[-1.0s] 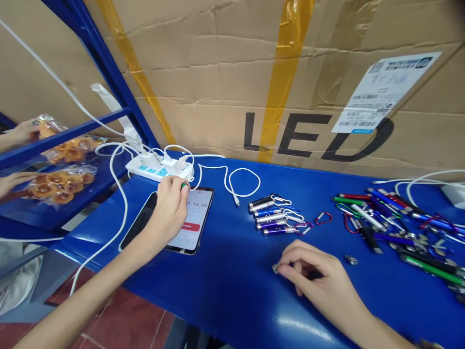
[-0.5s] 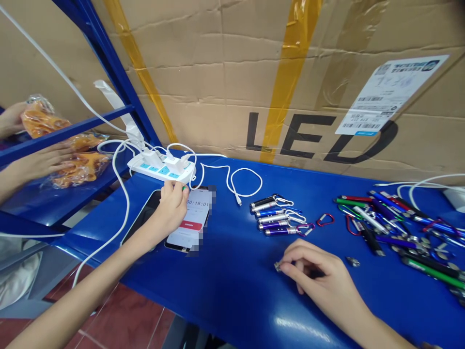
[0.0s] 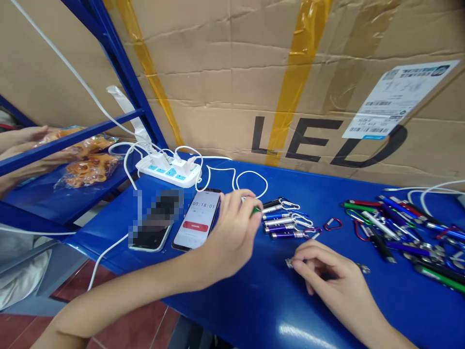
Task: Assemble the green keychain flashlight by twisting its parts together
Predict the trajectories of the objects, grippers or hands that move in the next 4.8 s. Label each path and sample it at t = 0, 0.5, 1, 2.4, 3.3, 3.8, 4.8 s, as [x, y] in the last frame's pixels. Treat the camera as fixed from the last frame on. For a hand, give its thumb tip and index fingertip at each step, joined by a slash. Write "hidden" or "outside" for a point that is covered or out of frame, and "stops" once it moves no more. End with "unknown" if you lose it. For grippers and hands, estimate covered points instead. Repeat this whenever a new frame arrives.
green flashlight body: [256, 209] [296, 257] [290, 257] [293, 262] [288, 258] [288, 261] [289, 263]
small silver flashlight end cap: [289, 263] [304, 255] [303, 255] [303, 263] [298, 259] [297, 261] [296, 265]
left hand: [255, 210]/[262, 214] [294, 260]/[303, 257] [290, 262]/[301, 258] [292, 264]/[310, 258] [282, 256]/[299, 260] [283, 258]/[297, 264] [283, 262]/[291, 268]
right hand: [292, 260]/[291, 266] [308, 251]/[306, 253] [307, 253]/[304, 255] [298, 257]/[309, 268] [312, 261]/[301, 259] [312, 265]/[300, 261] [298, 264]/[295, 269]

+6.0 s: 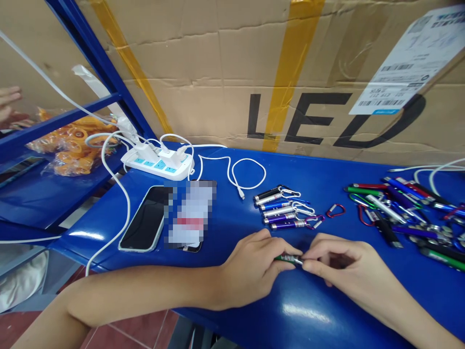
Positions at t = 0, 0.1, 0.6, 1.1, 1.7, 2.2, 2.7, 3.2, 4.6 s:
green flashlight body: [285, 259] [285, 258] [288, 257] [290, 255] [291, 248] [287, 248] [296, 258] [295, 258] [290, 255]
small silver flashlight end cap: [299, 262] [300, 261] [303, 259] [302, 257] [301, 253] [301, 254] [311, 263] [313, 261] [308, 261]
left hand: [292, 261]/[299, 257] [294, 261]/[301, 257] [295, 260]/[305, 253] [289, 254]/[299, 263] [288, 248]/[291, 268] [289, 248]/[294, 265] [294, 258]/[303, 274] [296, 257]/[306, 269] [292, 255]/[299, 258]
right hand: [299, 260]/[304, 268] [300, 262]/[305, 268] [302, 261]/[306, 265] [309, 264]/[304, 260] [313, 260]/[299, 245] [325, 257]/[304, 252] [331, 263]/[308, 263] [323, 265]/[311, 262] [312, 264]/[309, 264]

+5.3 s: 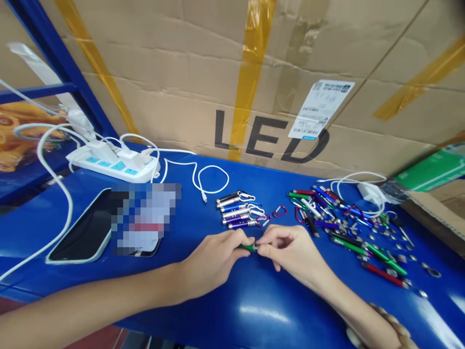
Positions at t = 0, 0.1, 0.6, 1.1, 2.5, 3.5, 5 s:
green flashlight body: [248, 248] [248, 245] [243, 254] [237, 239] [236, 240] [235, 246] [243, 244]
small silver flashlight end cap: [256, 247] [257, 244] [252, 253] [246, 239] [244, 239] [246, 247] [262, 226]
left hand: [246, 247]/[250, 252] [245, 245]/[250, 249] [242, 254]/[253, 245] [234, 239]/[246, 244] [233, 239]/[244, 242] [240, 246]/[245, 256] [248, 245]/[252, 242]
right hand: [252, 252]/[257, 251] [252, 246]/[256, 251] [240, 258]/[257, 260] [250, 239]/[254, 238] [253, 244]/[246, 235] [255, 254]/[248, 243] [265, 232]/[264, 227]

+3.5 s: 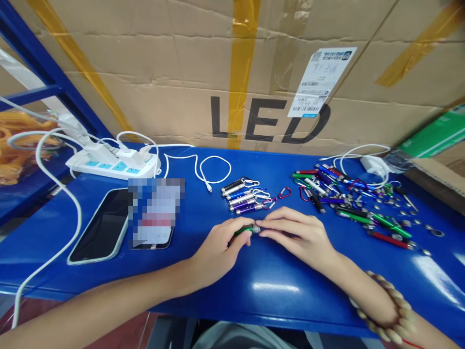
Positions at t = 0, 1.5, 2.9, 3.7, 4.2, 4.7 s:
green flashlight body: [246, 230] [253, 227] [243, 219] [247, 240] [242, 226] [243, 225]
small silver flashlight end cap: [256, 229] [269, 208] [259, 213] [251, 210] [255, 212] [256, 218]
left hand: [250, 229]/[256, 238] [257, 227]/[261, 224] [248, 220]/[253, 217] [248, 240]/[254, 240] [246, 225]/[252, 228] [248, 226]/[253, 225]
right hand: [266, 235]/[258, 226] [273, 214]/[271, 209] [265, 218]/[266, 216] [256, 214]/[257, 213] [253, 216]/[258, 214] [255, 220]/[261, 221]

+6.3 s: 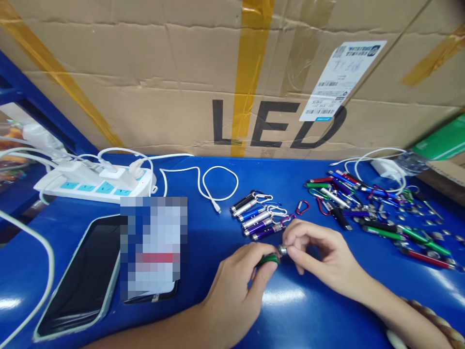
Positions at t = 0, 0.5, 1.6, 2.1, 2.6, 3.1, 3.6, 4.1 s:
right hand: [286, 246]/[287, 250] [286, 246]/[285, 248] [285, 247]/[283, 250] [288, 243]/[284, 247] [291, 243]/[285, 248] [288, 247]/[281, 251] [286, 249]/[280, 250] [285, 256]/[282, 255]

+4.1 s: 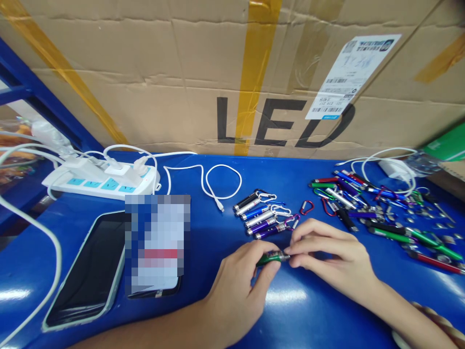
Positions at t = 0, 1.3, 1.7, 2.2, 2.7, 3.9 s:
green flashlight body: [272, 258] [270, 258] [268, 259] [281, 269] [279, 261] [283, 279]
small silver flashlight end cap: [286, 257] [282, 255] [282, 257] [313, 261] [300, 270] [296, 280]
left hand: [275, 260]/[283, 258] [275, 260]/[282, 260] [275, 263]/[282, 261] [290, 271]/[296, 267] [286, 262]/[294, 257] [282, 281]/[292, 286]
right hand: [290, 256]/[286, 254] [286, 253]/[284, 255] [288, 260]/[283, 261] [318, 257]/[312, 261] [312, 274]/[307, 281] [291, 282]/[296, 278]

